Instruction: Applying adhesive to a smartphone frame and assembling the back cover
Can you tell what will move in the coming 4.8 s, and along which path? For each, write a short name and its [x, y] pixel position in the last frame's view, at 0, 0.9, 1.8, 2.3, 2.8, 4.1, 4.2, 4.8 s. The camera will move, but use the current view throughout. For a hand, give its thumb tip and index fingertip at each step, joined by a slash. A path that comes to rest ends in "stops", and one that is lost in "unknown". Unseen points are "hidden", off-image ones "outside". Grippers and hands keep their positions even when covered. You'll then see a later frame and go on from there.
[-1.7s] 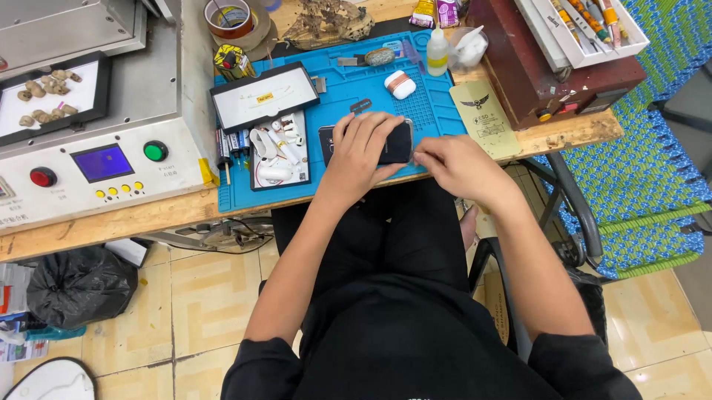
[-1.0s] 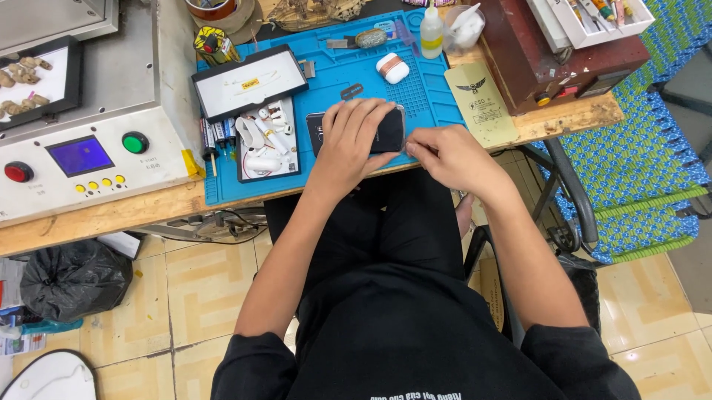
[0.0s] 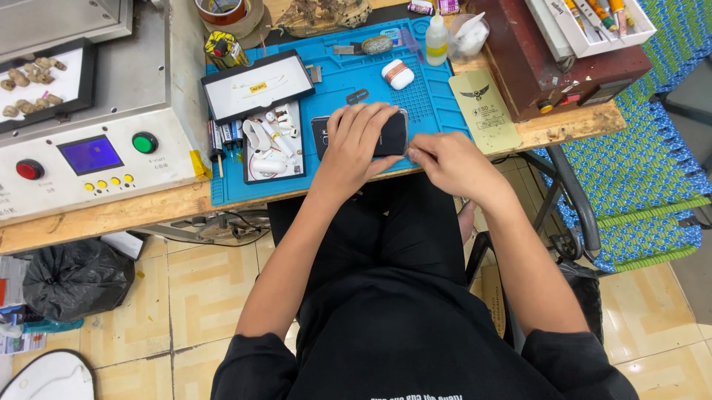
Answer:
black smartphone: [360, 134] [364, 123] [356, 120] [358, 119] [360, 116] [356, 152] [357, 149] [353, 140]
left hand: [398, 153]/[397, 108] [398, 120]/[347, 89] [384, 120]/[370, 98] [383, 121]/[375, 99] [386, 117]/[377, 93] [389, 161]/[324, 155] [391, 158]/[326, 153] [380, 140]/[322, 134]
right hand: [412, 151]/[416, 164] [402, 116]/[418, 124] [396, 126]/[398, 127] [393, 123]/[402, 128] [397, 124]/[400, 122] [394, 156]/[389, 157] [393, 156]/[390, 154] [388, 143]/[390, 142]

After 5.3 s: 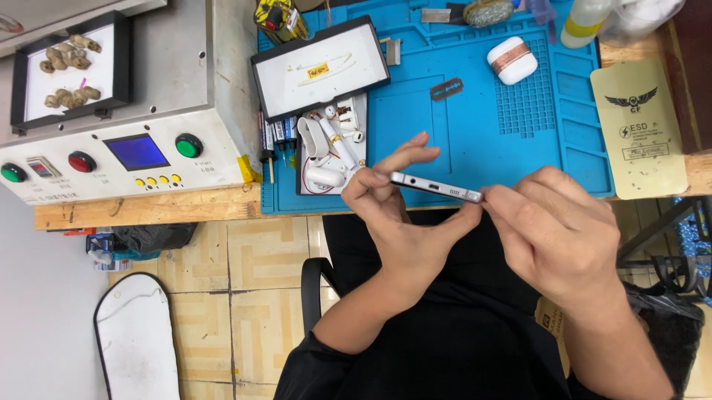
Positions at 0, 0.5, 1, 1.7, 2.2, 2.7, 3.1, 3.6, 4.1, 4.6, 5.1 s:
black smartphone: [435, 189] [432, 195] [433, 198] [437, 188] [434, 180] [441, 162] [417, 177] [427, 172] [445, 178] stops
small squeeze bottle with yellow label: [585, 20] [585, 20] [585, 20] [585, 20] [585, 20] [585, 20] [585, 20] [625, 182] [562, 255] [565, 247] [577, 256]
thin purple plastic pry pick: hidden hidden hidden hidden hidden [504, 162] [484, 169] [488, 168] [509, 175] [511, 171] [504, 174]
left hand: [477, 196]/[395, 183] [477, 210]/[392, 200] [480, 212]/[395, 200] [476, 201]/[400, 190] [473, 192]/[404, 178] [492, 171]/[407, 152] [481, 174]/[387, 160] [469, 168]/[423, 120] [485, 178]/[449, 131] stops
right hand: [487, 193]/[490, 194] [483, 210]/[480, 199] [482, 209]/[482, 207] [482, 199]/[485, 198] [488, 192]/[488, 192] [634, 42]/[674, 28] [568, 34]/outside [604, 183]/[671, 147] [538, 249]/[552, 217] [536, 237]/[552, 206] [549, 242]/[559, 220]

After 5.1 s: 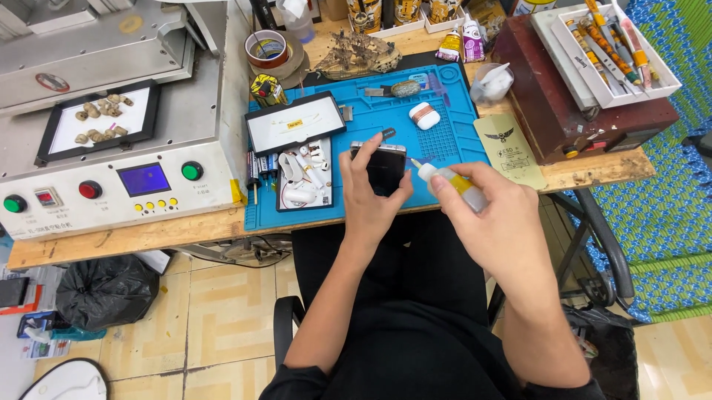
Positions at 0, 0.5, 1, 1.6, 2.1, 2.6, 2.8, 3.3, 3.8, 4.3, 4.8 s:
small squeeze bottle with yellow label: [454, 187] [456, 187] [512, 103] [463, 82] stops
left hand: [409, 173]/[378, 133] [409, 175]/[378, 136] [403, 175]/[377, 152] [406, 178]/[378, 168] [403, 179]/[376, 166] [403, 184]/[377, 169] [405, 182]/[378, 167] [405, 182]/[380, 164] [405, 180]/[379, 158] [405, 179]/[384, 152] [404, 179]/[384, 151]
right hand: [438, 181]/[446, 176] [438, 182]/[447, 177] [497, 117]/[527, 98] [457, 85]/[475, 66] [463, 156]/[449, 152] [411, 172]/[408, 174] [411, 173]/[406, 176] [412, 168]/[408, 177] stops

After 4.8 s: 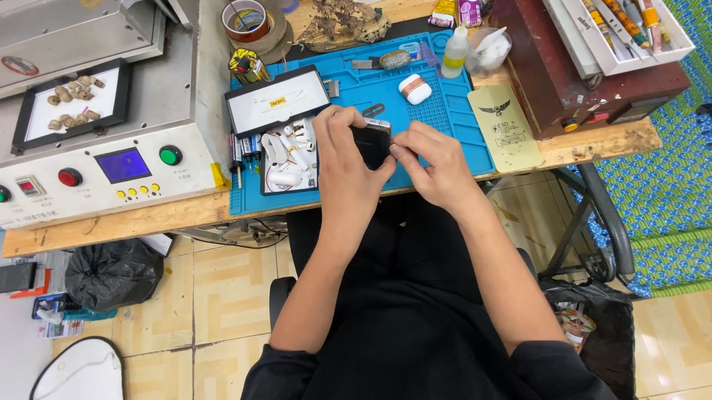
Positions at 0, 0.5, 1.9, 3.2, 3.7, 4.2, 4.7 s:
black smartphone: [369, 142] [369, 143] [370, 141] [356, 144] [356, 148] [338, 151] [336, 157]
thin purple plastic pry pick: hidden hidden hidden hidden [377, 156] [361, 155] [370, 161]
left hand: [388, 156]/[362, 127] [387, 158]/[360, 128] [388, 158]/[362, 125] [368, 147]/[334, 119] [358, 128]/[322, 113] [336, 124]/[297, 122] [346, 138]/[307, 137]
right hand: [392, 144]/[389, 151] [391, 147]/[388, 154] [394, 149]/[390, 158] [380, 151]/[382, 160] [454, 124]/[428, 124] [453, 80]/[481, 64] [445, 60]/[469, 43]

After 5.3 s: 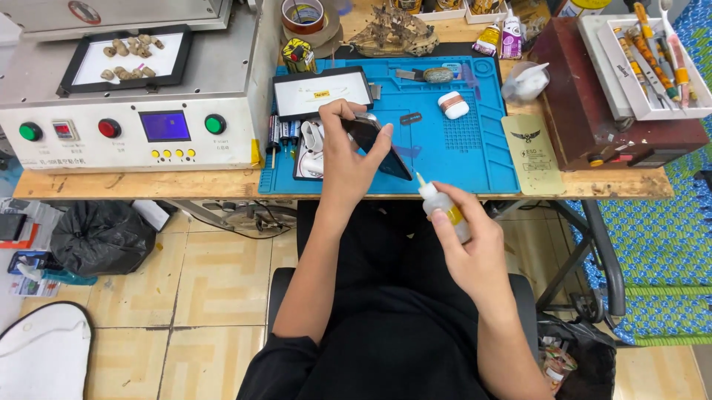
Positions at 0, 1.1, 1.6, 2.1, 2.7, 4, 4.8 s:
black smartphone: [377, 148] [383, 147] [382, 148] [383, 148] [409, 152] [411, 147] [402, 157]
small squeeze bottle with yellow label: [445, 211] [445, 183] [441, 184] [500, 154] [499, 83] [499, 69] hidden
thin purple plastic pry pick: [408, 151] [419, 152] [419, 154] [413, 156] [441, 172] hidden [441, 170]
left hand: [391, 126]/[354, 119] [396, 129]/[360, 119] [398, 131]/[363, 119] [399, 132]/[361, 123] [429, 148]/[402, 136] [433, 145]/[410, 130] [426, 159]/[399, 144]
right hand: [439, 210]/[436, 181] [430, 174]/[434, 161] [427, 174]/[431, 165] [483, 160]/[504, 135] [486, 89]/[512, 71] [429, 161]/[428, 161] [493, 42]/[528, 28]

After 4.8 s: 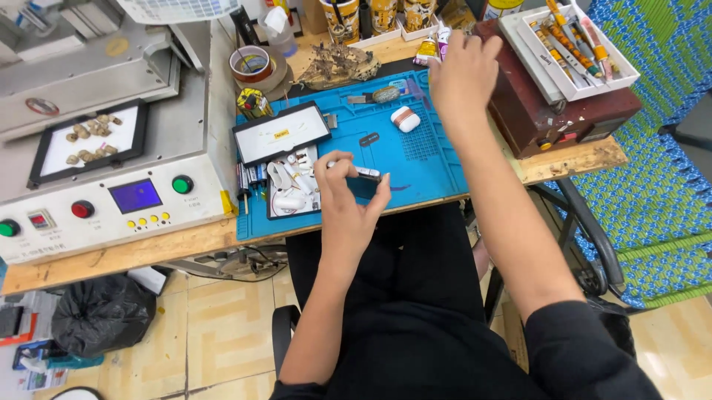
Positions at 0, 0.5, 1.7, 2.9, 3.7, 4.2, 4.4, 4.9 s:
right hand: [428, 57]/[456, 39] [422, 59]/[439, 61] [425, 86]/[461, 62] [389, 185]/[392, 194] [389, 180]/[389, 190] [387, 181]/[386, 193] [389, 181]/[384, 190] [388, 183]/[381, 189]

